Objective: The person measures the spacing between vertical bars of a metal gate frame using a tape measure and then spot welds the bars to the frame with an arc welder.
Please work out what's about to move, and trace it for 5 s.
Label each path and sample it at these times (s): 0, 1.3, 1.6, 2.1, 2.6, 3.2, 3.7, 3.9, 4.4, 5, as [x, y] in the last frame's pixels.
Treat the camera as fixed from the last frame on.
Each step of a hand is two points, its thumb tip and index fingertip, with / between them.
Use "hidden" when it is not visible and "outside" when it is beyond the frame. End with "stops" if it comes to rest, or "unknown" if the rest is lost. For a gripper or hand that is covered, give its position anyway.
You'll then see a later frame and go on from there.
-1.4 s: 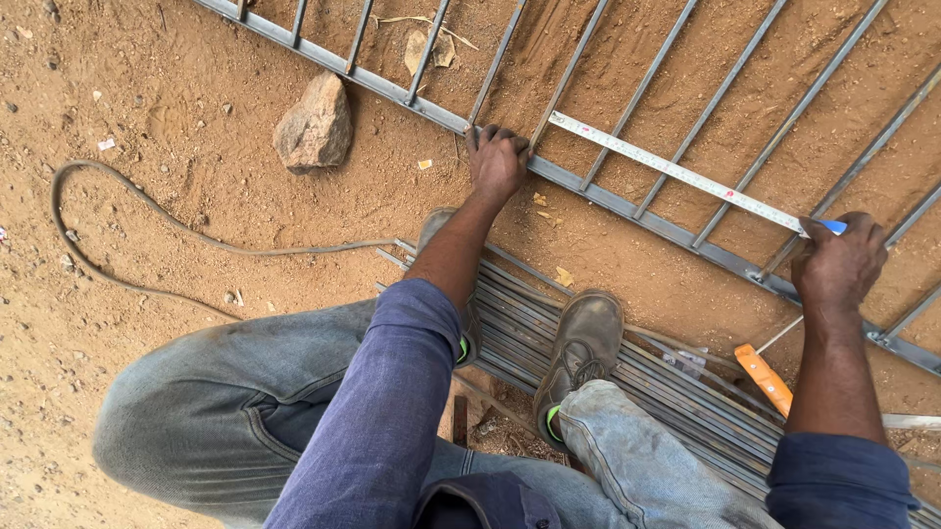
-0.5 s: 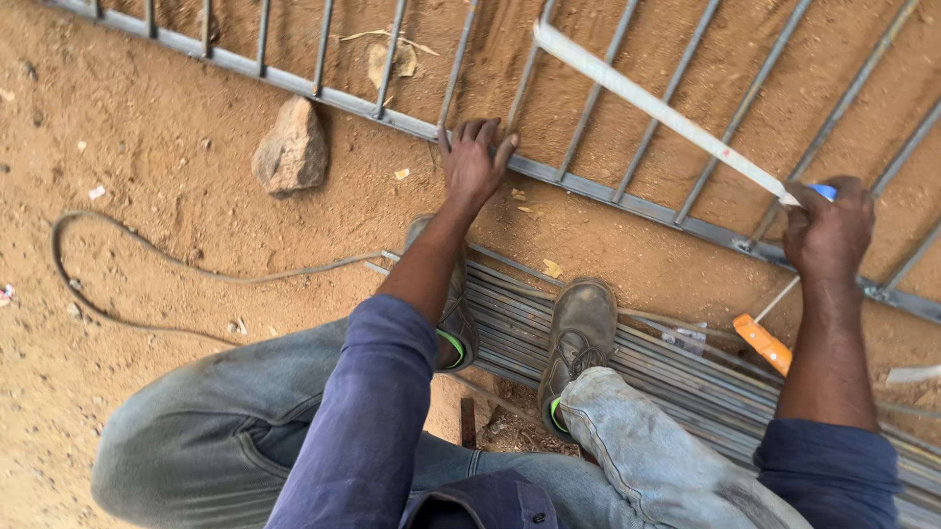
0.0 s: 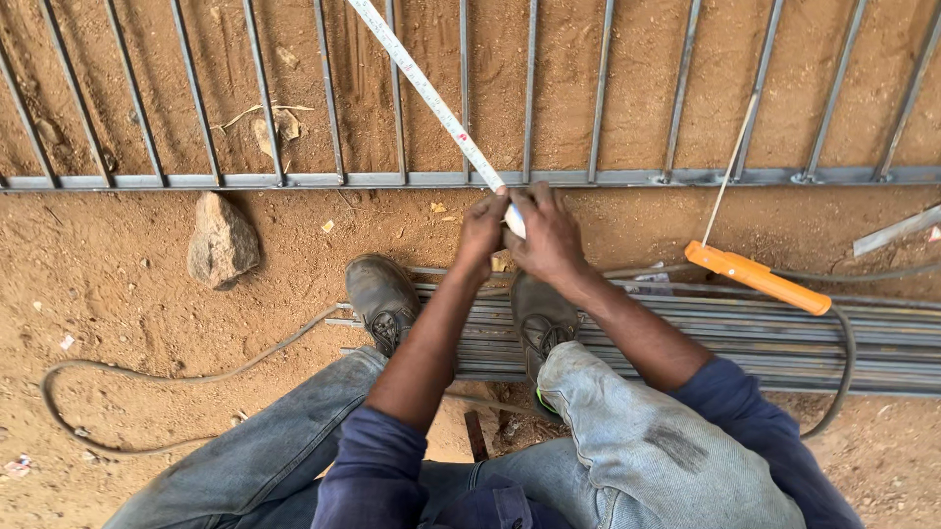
tape measure: [459, 135] [517, 136] [516, 138] [517, 135] [514, 138] [453, 136] [457, 135] [457, 136] [456, 137] [394, 135]
left hand: [502, 192]/[519, 201] [412, 144]/[403, 140] [412, 143]/[403, 138] [411, 143]/[401, 139] [406, 143]/[397, 139] [347, 148]/[338, 144] [347, 142]/[341, 139] [348, 142]/[342, 137] [348, 144]/[342, 138] [282, 149]/[272, 146]
right hand: [513, 235]/[518, 194] [572, 177]/[585, 169] [575, 176]/[584, 171] [580, 174]/[589, 170] [578, 175]/[588, 169] [508, 180]/[528, 165] [514, 179]/[524, 182] [514, 182]/[525, 178] [523, 179]/[531, 176] [523, 179]/[534, 174]

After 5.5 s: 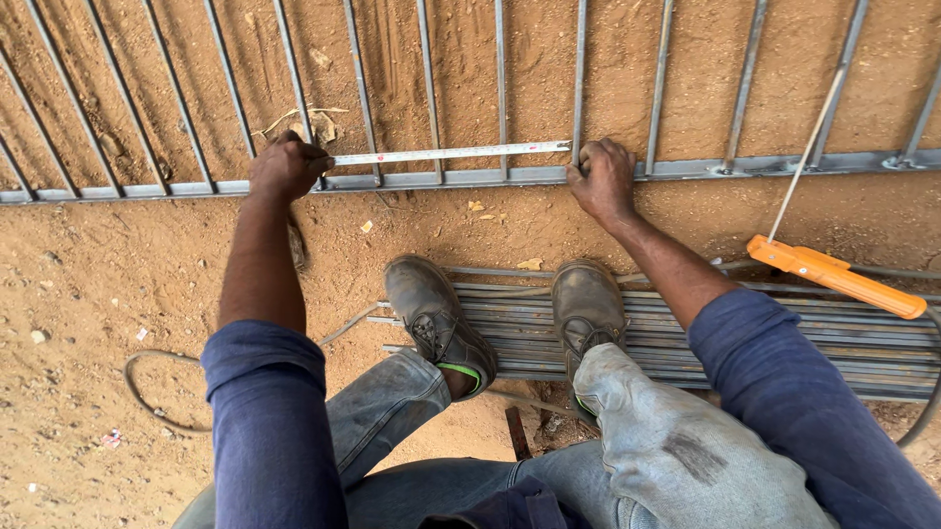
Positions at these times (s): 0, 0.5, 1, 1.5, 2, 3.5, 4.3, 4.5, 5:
orange welding electrode holder: [835, 276] [835, 276] [835, 276] [806, 238] [804, 186] [519, 135] [526, 126] [506, 139] [496, 139]
left hand: [332, 164]/[327, 161] [333, 170]/[329, 165] [333, 169]/[326, 170] [326, 214]/[301, 181] [334, 258]/[316, 232] [318, 212]/[304, 211] [326, 223]/[315, 214] [327, 218]/[319, 214] [325, 209]/[316, 209]
right hand: [570, 169]/[581, 169] [571, 171]/[582, 171] [572, 164]/[589, 143] [792, 246]/[830, 216] [804, 203]/[848, 195] [545, 187]/[510, 81] [536, 173]/[534, 84] [540, 205]/[517, 101] [511, 189]/[502, 99]

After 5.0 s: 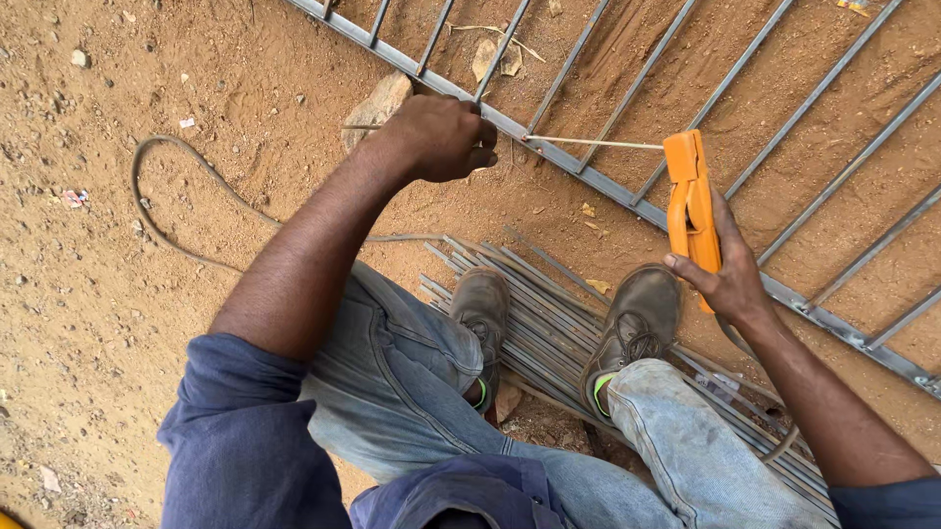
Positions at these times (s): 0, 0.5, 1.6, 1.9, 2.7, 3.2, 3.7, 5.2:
left hand: [496, 161]/[478, 152] [496, 166]/[478, 154] [523, 120]/[507, 112] [519, 120]/[498, 112] [508, 149]/[489, 136] [501, 142]/[489, 135] [505, 145]/[489, 133] [509, 143]/[498, 128]
right hand: [665, 260]/[712, 183] [649, 268]/[703, 185] [651, 272]/[699, 196] [654, 254]/[692, 184] [659, 255]/[695, 193] [662, 248]/[696, 194] [670, 243]/[693, 196] [673, 231]/[688, 193]

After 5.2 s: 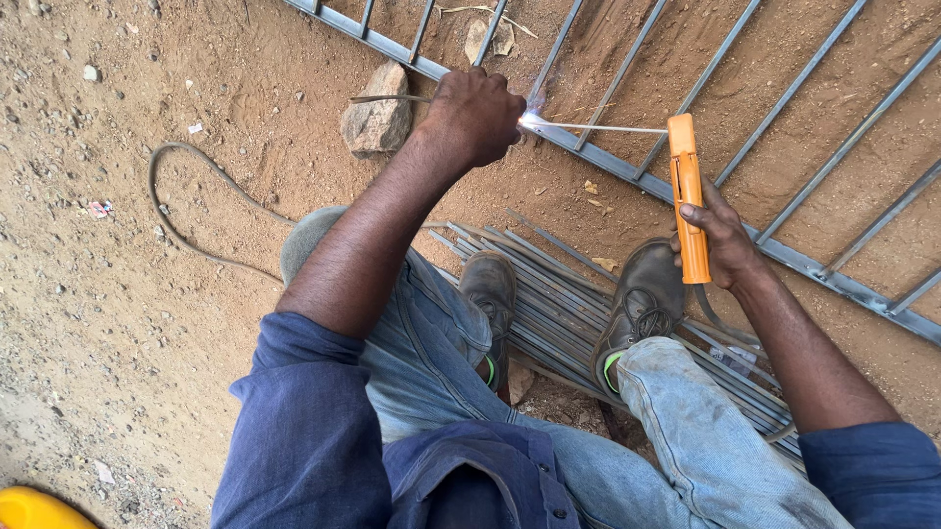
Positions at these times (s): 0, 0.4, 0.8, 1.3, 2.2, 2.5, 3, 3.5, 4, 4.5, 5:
orange welding electrode holder: [688, 198] [714, 184] [779, 215] [752, 221] [730, 213] [734, 209] [742, 214] [746, 230] stops
left hand: [512, 129]/[501, 115] [512, 135]/[501, 117] [517, 140]/[509, 117] [509, 138]/[507, 115] [517, 148]/[515, 121] [520, 149]/[515, 119] stops
right hand: [682, 209]/[698, 170] [695, 215]/[734, 149] [750, 257]/[804, 180] [728, 266]/[776, 189] [705, 289]/[757, 193] [710, 283]/[758, 190] [718, 273]/[767, 193] [726, 264]/[767, 195] [730, 259]/[764, 202] [739, 249]/[756, 209] [737, 249]/[750, 208]

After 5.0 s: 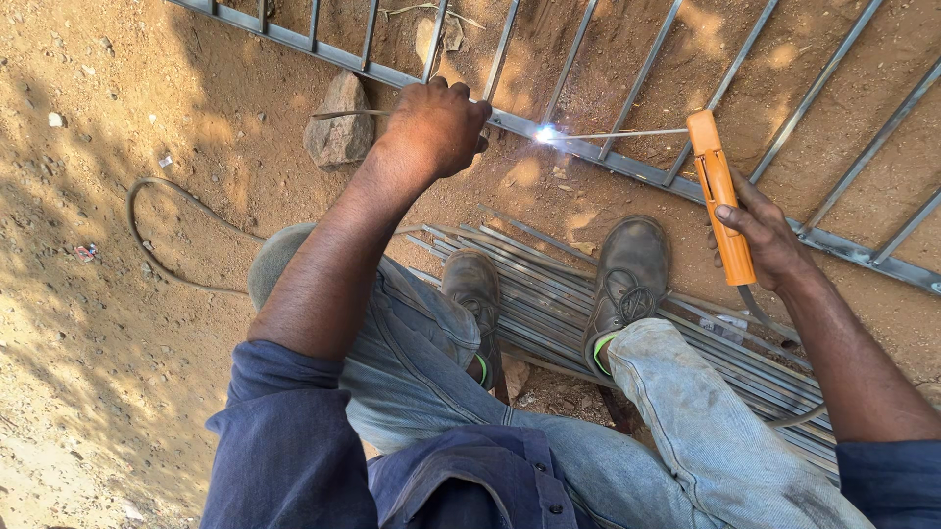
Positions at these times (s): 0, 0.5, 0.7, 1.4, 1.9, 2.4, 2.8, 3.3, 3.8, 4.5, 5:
orange welding electrode holder: [720, 197] [727, 188] [783, 194] [768, 220] [752, 218] [743, 223] [739, 226] [748, 223] [767, 221] [757, 216] [766, 228]
left hand: [483, 149]/[474, 117] [492, 153]/[478, 123] [500, 156]/[487, 128] [492, 153]/[495, 124] [501, 161]/[495, 119] [501, 162]/[496, 123] [501, 160]/[495, 122] [494, 152]/[495, 114] [498, 156]/[498, 117] stops
right hand: [717, 213]/[727, 170] [721, 218]/[746, 157] [765, 235]/[808, 164] [742, 273]/[792, 203] [727, 291]/[776, 203] [723, 300]/[769, 206] [717, 300]/[769, 210] [722, 293]/[774, 205] [739, 272]/[784, 198] [732, 276]/[780, 202] [744, 265]/[782, 196]

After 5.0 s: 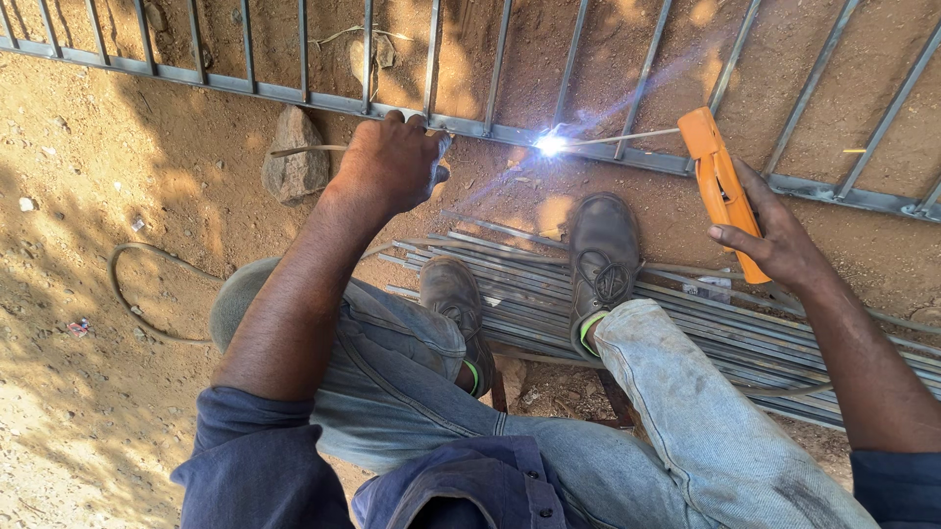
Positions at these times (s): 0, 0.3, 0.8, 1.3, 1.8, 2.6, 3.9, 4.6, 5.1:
orange welding electrode holder: [723, 193] [715, 183] [700, 183] [686, 183] [688, 178] [685, 178] [727, 174] [808, 176] [771, 188]
left hand: [442, 179]/[430, 136] [443, 178]/[429, 138] [446, 179]/[434, 145] [443, 176]/[434, 149] [444, 178]/[434, 148] [443, 180]/[432, 144] [439, 194]/[428, 163] [437, 186]/[428, 157] [438, 182]/[422, 157]
right hand: [709, 234]/[734, 157] [700, 242]/[734, 163] [689, 257]/[722, 162] [680, 264]/[711, 163] [681, 259]/[709, 160] [676, 255]/[705, 158] [712, 235]/[748, 156] [783, 247]/[829, 165] [754, 256]/[792, 171]

